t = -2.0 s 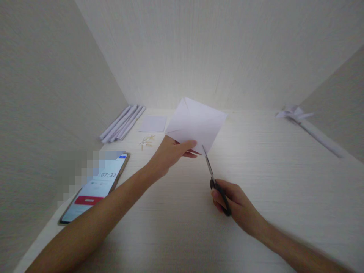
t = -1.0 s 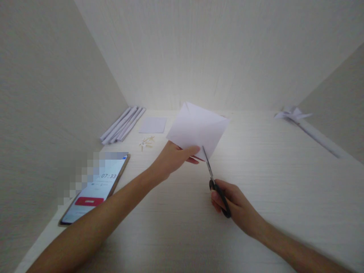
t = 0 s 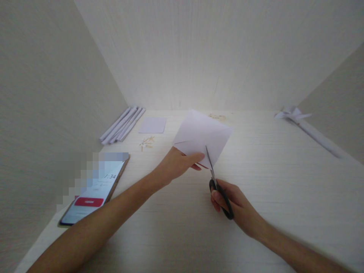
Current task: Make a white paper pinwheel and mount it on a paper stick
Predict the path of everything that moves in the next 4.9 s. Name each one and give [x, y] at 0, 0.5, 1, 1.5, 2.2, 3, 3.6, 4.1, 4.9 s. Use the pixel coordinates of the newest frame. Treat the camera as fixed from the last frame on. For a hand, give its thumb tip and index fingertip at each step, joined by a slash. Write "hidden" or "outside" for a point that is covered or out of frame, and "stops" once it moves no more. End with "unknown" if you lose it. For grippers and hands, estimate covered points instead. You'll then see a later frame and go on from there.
white paper square with diagonal slits: [202, 137] [202, 137] [203, 137] [203, 139] [202, 139] [204, 141] [187, 131] [200, 148] [202, 155]
black-handled scissors: [215, 181] [214, 181] [214, 181] [214, 181] [214, 181] [214, 180] [215, 179] [245, 166] [245, 165]
left hand: [206, 156]/[207, 154] [206, 153]/[206, 150] [205, 151]/[204, 150] [206, 153]/[205, 151] [204, 148]/[204, 147] [205, 151]/[205, 153] [192, 137]/[191, 135] [206, 154]/[203, 151] [205, 161]/[203, 166]
right hand: [210, 189]/[219, 205] [209, 189]/[219, 203] [208, 190]/[217, 203] [209, 189]/[218, 203] [208, 190]/[218, 202] [208, 189]/[218, 202] [205, 194]/[215, 199] [223, 181]/[229, 174] [222, 174]/[229, 172]

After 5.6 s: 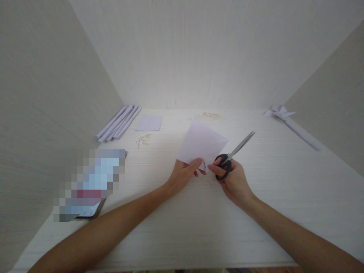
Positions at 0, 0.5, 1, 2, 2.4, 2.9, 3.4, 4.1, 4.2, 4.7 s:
white paper square with diagonal slits: [201, 145] [195, 151] [185, 146] [194, 148] [195, 149] [196, 149] [196, 151] [197, 152] [197, 152] [176, 141]
black-handled scissors: [230, 158] [225, 159] [231, 156] [227, 164] [228, 160] [226, 161] [226, 160] [227, 157] [227, 157] [218, 165]
left hand: [203, 158]/[204, 164] [203, 163]/[196, 173] [198, 154]/[192, 167] [203, 161]/[198, 174] [204, 163]/[196, 177] [204, 162]/[198, 176] [204, 162]/[201, 171] [204, 163]/[202, 172] [204, 163]/[202, 173] [189, 145]/[192, 150]
right hand: [209, 166]/[217, 165] [205, 170]/[213, 168] [211, 164]/[218, 162] [203, 176]/[212, 171] [205, 171]/[213, 168] [204, 170]/[213, 169] [205, 170]/[214, 168] [208, 168]/[215, 167] [208, 168]/[215, 167] [211, 169]/[209, 185]

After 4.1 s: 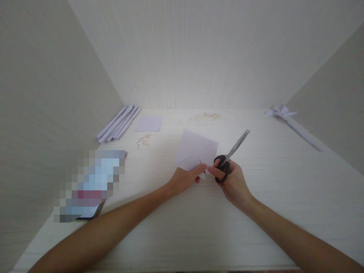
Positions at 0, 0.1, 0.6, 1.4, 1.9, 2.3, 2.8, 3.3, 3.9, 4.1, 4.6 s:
white paper square with diagonal slits: [197, 152] [197, 152] [176, 141] [170, 141] [171, 140] stops
black-handled scissors: [227, 158] [228, 158] [219, 165] [213, 170] [220, 163] [219, 163] [218, 166] [207, 178] stops
left hand: [204, 164]/[202, 173] [205, 164]/[202, 173] [190, 145]/[192, 151] [184, 142]/[186, 146] [185, 143]/[187, 148] stops
right hand: [208, 168]/[215, 168] [208, 168]/[215, 168] [211, 170]/[209, 186] [203, 187]/[212, 192] [208, 182]/[211, 179] [209, 184]/[211, 179] [203, 187]/[211, 182] [202, 186]/[217, 200] stops

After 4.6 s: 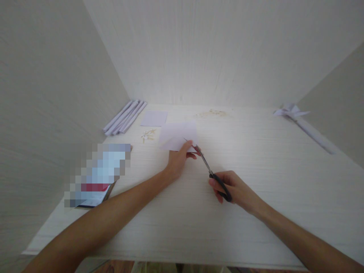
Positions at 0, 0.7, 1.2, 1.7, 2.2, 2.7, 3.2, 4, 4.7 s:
white paper square with diagonal slits: [178, 136] [178, 136] [178, 136] [178, 136] [178, 136] [177, 137] [177, 137] [177, 137] [190, 141]
black-handled scissors: [211, 174] [210, 173] [210, 173] [211, 173] [212, 173] [211, 172] [212, 172] [212, 172] [231, 157]
left hand: [193, 140]/[194, 144] [192, 140]/[194, 144] [193, 140]/[194, 144] [192, 140]/[193, 144] [192, 140]/[193, 144] [192, 140]/[194, 144] [192, 140]/[194, 144] [192, 140]/[194, 144] [205, 149]/[205, 156]
right hand: [206, 180]/[219, 196] [205, 178]/[219, 196] [206, 178]/[219, 196] [207, 178]/[220, 195] [208, 178]/[220, 195] [208, 177]/[220, 194] [207, 177]/[219, 194] [207, 177]/[220, 193] [213, 166]/[217, 168]

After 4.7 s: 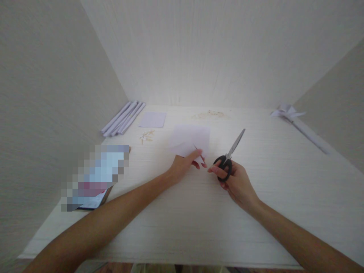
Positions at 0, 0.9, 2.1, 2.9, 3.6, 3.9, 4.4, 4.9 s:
white paper square with diagonal slits: [189, 142] [207, 150] [198, 141] [198, 142] [203, 149] [203, 149] [203, 147] [202, 146]
left hand: [203, 150]/[203, 156] [193, 140]/[196, 145] [205, 151]/[200, 154] [206, 154]/[200, 164] [208, 158]/[202, 168] [208, 158]/[200, 170] [208, 158]/[201, 169] [208, 157]/[202, 165]
right hand: [211, 167]/[215, 168] [214, 165]/[222, 163] [210, 165]/[216, 166] stops

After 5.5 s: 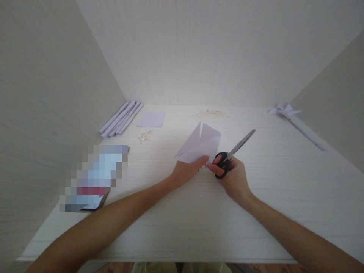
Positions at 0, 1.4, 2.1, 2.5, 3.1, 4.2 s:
white paper square with diagonal slits: [200, 145] [200, 145] [173, 134] [175, 134] [176, 135] [172, 135]
black-handled scissors: [229, 155] [227, 155] [207, 170] [206, 170] [206, 170] [208, 166]
left hand: [207, 156]/[202, 164] [208, 157]/[202, 164] [188, 138]/[188, 139] stops
right hand: [207, 165]/[216, 164] [207, 166]/[216, 165] [203, 174]/[208, 189] [201, 175]/[209, 189] [201, 175]/[209, 189] [201, 174]/[211, 184]

